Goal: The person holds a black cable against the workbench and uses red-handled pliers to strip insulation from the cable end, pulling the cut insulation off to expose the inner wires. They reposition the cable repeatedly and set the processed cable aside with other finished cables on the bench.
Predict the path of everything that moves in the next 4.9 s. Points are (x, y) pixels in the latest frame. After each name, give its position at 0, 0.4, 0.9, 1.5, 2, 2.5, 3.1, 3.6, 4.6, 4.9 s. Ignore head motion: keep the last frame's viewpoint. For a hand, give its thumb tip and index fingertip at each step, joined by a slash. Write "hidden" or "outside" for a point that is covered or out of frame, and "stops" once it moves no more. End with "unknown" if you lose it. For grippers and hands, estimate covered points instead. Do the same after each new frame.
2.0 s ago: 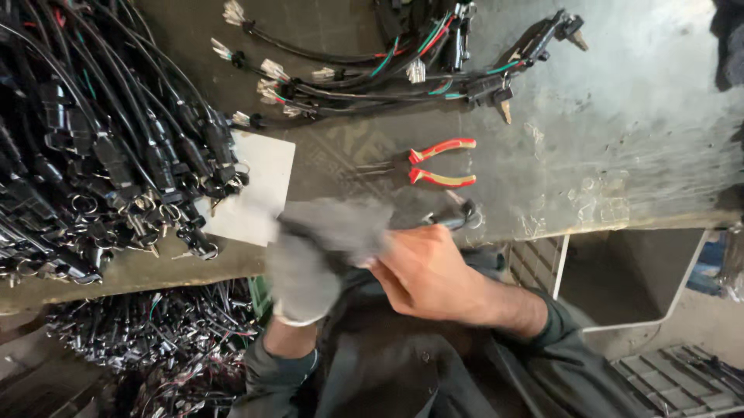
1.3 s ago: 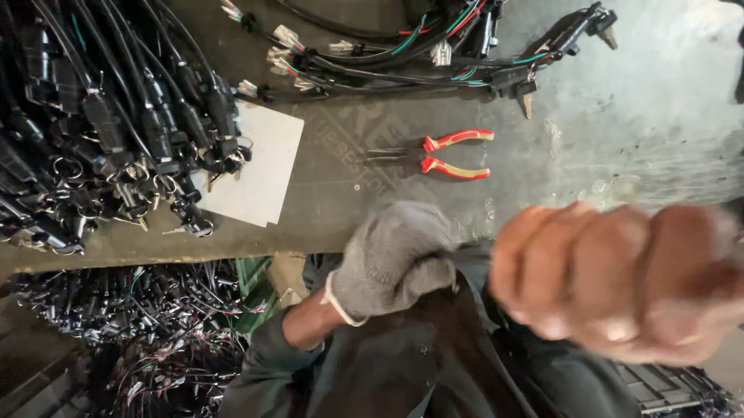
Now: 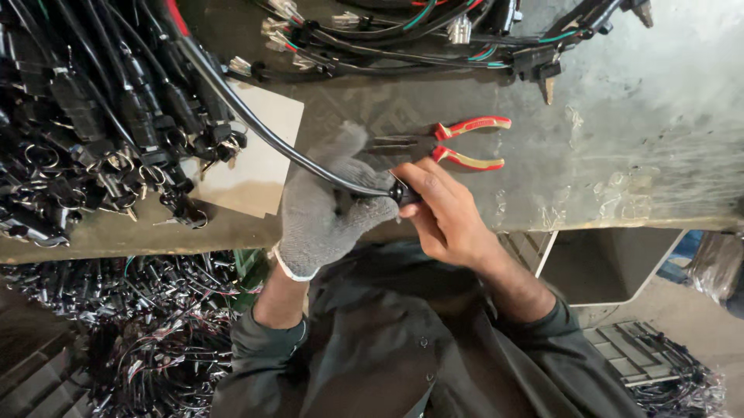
red-handled pliers: (442, 143) (442, 143) (442, 143) (442, 143) (515, 162) (432, 189) (435, 202) (425, 205) (442, 154) (442, 154)
black cable with key switch: (285, 149) (333, 138) (347, 223) (361, 105) (439, 127) (467, 140) (438, 126) (458, 126) outside outside
black cable with key switch: hidden hidden hidden hidden hidden hidden hidden hidden (457, 9) (593, 40)
left hand: (392, 207)/(367, 160) (392, 198)/(372, 155) (408, 273)/(428, 230) (376, 175)/(385, 148) (383, 208)/(410, 185) (396, 243)/(393, 165) (396, 213)/(380, 175) (404, 245)/(393, 172) (319, 176)/(265, 123) (429, 204)/(418, 138)
right hand: (410, 199)/(399, 170) (409, 208)/(398, 197) (429, 264)/(398, 249) (382, 225)/(414, 151) (461, 180)/(454, 153) (398, 185)/(436, 173) (429, 203)/(441, 189) (390, 188)/(428, 188) (470, 23)/(466, 15) (625, 79)/(577, 93)

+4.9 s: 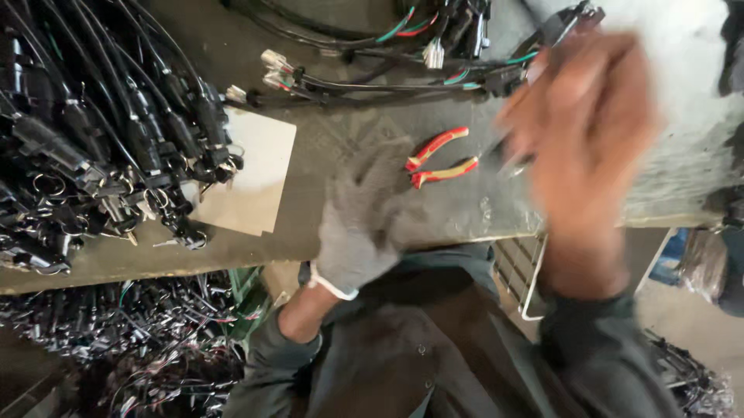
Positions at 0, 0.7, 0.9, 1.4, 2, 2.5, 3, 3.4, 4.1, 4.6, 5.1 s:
red-handled pliers: (418, 170) (418, 170) (418, 170) (418, 170) (418, 170) (418, 170) (418, 170) (418, 170) (418, 170) (480, 160) (416, 205)
black cable with key switch: (541, 58) (383, 227) (389, 224) (523, 275) (321, 182) (288, 216) (309, 179) (323, 165) (351, 110) (412, 129) (454, 136)
left hand: (415, 212)/(400, 150) (319, 212)/(357, 177) (347, 219)/(357, 194) (477, 289)/(494, 277) (368, 191)/(359, 169) (392, 226)/(377, 201) (392, 211)/(357, 167) (396, 224)/(401, 183) (358, 192)/(362, 160) (372, 215)/(391, 194) (394, 250)/(371, 175)
right hand: (570, 89)/(534, 103) (402, 246)/(404, 227) (381, 230)/(376, 205) outside/(622, 271) (390, 213)/(393, 184) (399, 219)/(390, 180) (402, 207)/(392, 200) (402, 207)/(382, 196) (373, 253)/(390, 169) (454, 195)/(438, 170) (387, 205)/(412, 185)

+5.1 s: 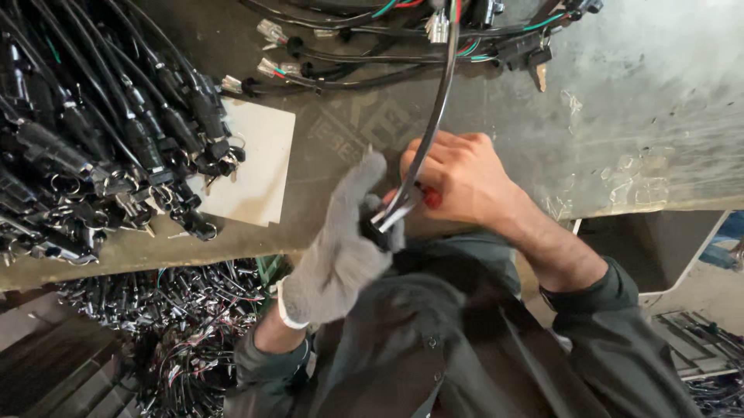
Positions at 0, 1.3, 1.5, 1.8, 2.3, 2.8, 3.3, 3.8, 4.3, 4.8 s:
red-handled pliers: (418, 195) (415, 205) (423, 207) (419, 149) (434, 136) stops
black cable with key switch: (432, 128) (475, 140) (467, 138) (268, 151) (160, 38) stops
black cable with key switch: (446, 59) (446, 59) (446, 59) (446, 59) (530, 30) (537, 160) (376, 218) (510, 289) (337, 117) (288, 229)
left hand: (392, 245)/(369, 163) (388, 257)/(407, 192) (387, 250)/(397, 183) (294, 185)/(247, 132) (377, 177)/(349, 125) (399, 205)/(404, 171) (252, 250)/(296, 244) (490, 305)/(503, 294) (368, 187)/(378, 160) (398, 215)/(361, 170)
right hand: (392, 194)/(417, 172) (386, 213)/(408, 190) (399, 213)/(411, 187) (389, 173)/(416, 115) outside (489, 204)/(456, 220) (384, 228)/(394, 221) outside/(592, 337) (394, 190)/(379, 149) (410, 203)/(402, 173)

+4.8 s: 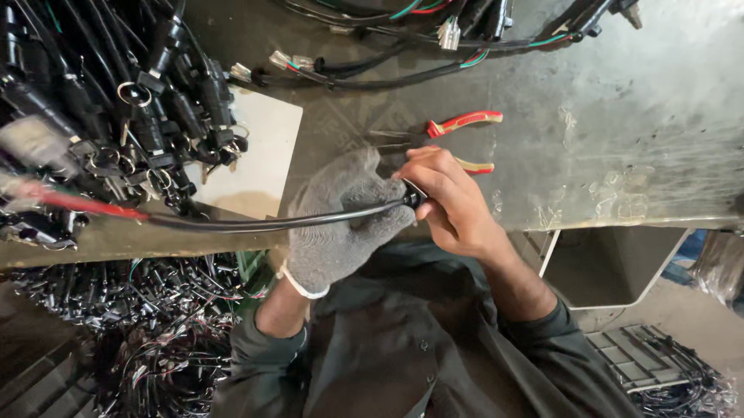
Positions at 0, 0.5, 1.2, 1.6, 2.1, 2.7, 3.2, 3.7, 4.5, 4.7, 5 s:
red-handled pliers: (438, 140) (438, 140) (438, 140) (438, 140) (490, 166) (419, 197) (424, 204) (422, 211) (445, 143) stops
black cable with key switch: (291, 223) (285, 158) (292, 189) (346, 104) (430, 116) (454, 135) (434, 124) (458, 129) (277, 67) (216, 46) (107, 9)
black cable with key switch: hidden hidden hidden hidden hidden hidden hidden hidden hidden (469, 34) (521, 24)
left hand: (400, 215)/(368, 168) (399, 199)/(376, 166) (396, 225)/(401, 208) (363, 173)/(373, 136) (380, 219)/(398, 190) (401, 255)/(390, 179) (400, 223)/(362, 179) (388, 206)/(365, 162) (130, 157)/(30, 108) (301, 161)/(258, 119) (422, 155)/(403, 99)
right hand: (412, 204)/(407, 174) (411, 198)/(397, 191) (403, 236)/(383, 230) (378, 213)/(398, 159) (442, 187)/(439, 182) (393, 193)/(414, 174) (411, 200)/(436, 188) (406, 213)/(423, 192) (419, 109)/(426, 74) (495, 45)/(491, 41) outside

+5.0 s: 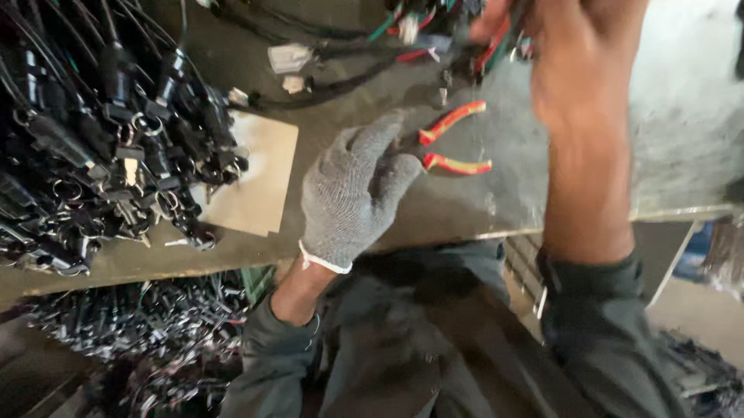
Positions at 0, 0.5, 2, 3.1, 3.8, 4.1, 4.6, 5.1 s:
black cable with key switch: (494, 35) (445, 79) (354, 234) (310, 192) (290, 203) (294, 210) (303, 168) (305, 162)
black cable with key switch: (453, 58) (382, 82) (509, 77) stops
left hand: (411, 161)/(389, 110) (414, 134)/(371, 49) (302, 255)/(339, 232) (369, 203)/(364, 190) (403, 220)/(384, 189) (402, 222)/(387, 193) (383, 208)/(365, 166) (405, 232)/(401, 186)
right hand: outside/(525, 10) (474, 48)/(454, 52) (371, 244)/(359, 217) (389, 217)/(383, 191) (413, 211)/(396, 179) (403, 211)/(394, 184) (401, 207)/(399, 176) (401, 210)/(387, 211)

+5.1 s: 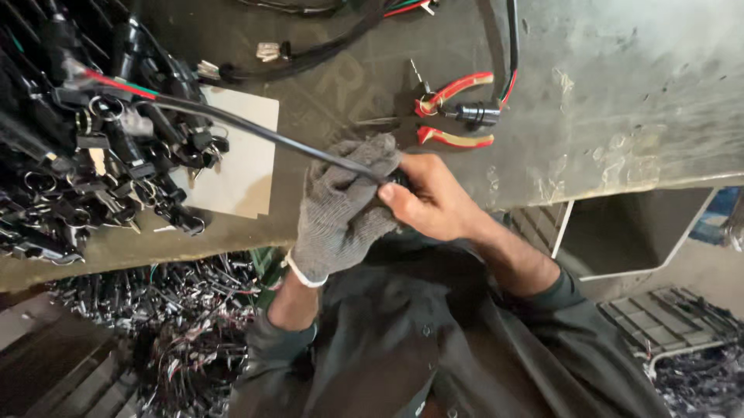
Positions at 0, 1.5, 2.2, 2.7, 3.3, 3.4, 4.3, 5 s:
red-handled pliers: (429, 120) (429, 120) (402, 170) (407, 181) (399, 184) (402, 185) (406, 188) (411, 188)
black cable with key switch: (285, 142) (375, 92) (450, 115) (450, 118) (410, 109) (420, 110) (446, 110) (454, 118)
black cable with key switch: (513, 46) outside outside stops
left hand: (396, 215)/(391, 166) (360, 203)/(372, 176) (358, 218)/(360, 161) (374, 235)/(364, 155) (399, 225)/(347, 163) (399, 222)/(351, 163) (400, 231)/(388, 158) (395, 226)/(383, 154)
right hand: (393, 189)/(380, 190) outside (402, 175)/(390, 145) (375, 183)/(408, 163) (393, 189)/(396, 166) (380, 181)/(398, 168) (369, 177)/(400, 167) (380, 178)/(406, 170)

